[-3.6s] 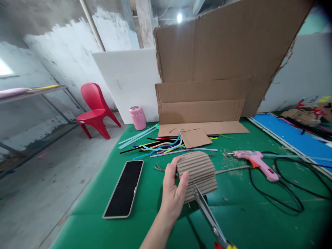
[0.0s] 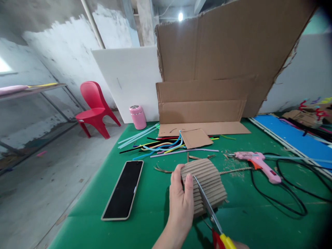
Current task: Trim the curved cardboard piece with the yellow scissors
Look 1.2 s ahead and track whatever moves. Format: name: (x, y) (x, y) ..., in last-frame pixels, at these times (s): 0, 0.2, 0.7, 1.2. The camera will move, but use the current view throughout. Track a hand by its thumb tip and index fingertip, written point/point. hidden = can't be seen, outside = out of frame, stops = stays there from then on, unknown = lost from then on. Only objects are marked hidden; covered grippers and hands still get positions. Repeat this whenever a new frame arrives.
curved corrugated cardboard piece: (204, 185) (204, 185) (191, 178) (194, 175)
left hand: (186, 174)/(185, 167) (186, 174)/(184, 167) (170, 165)/(173, 163) (172, 166)/(174, 164)

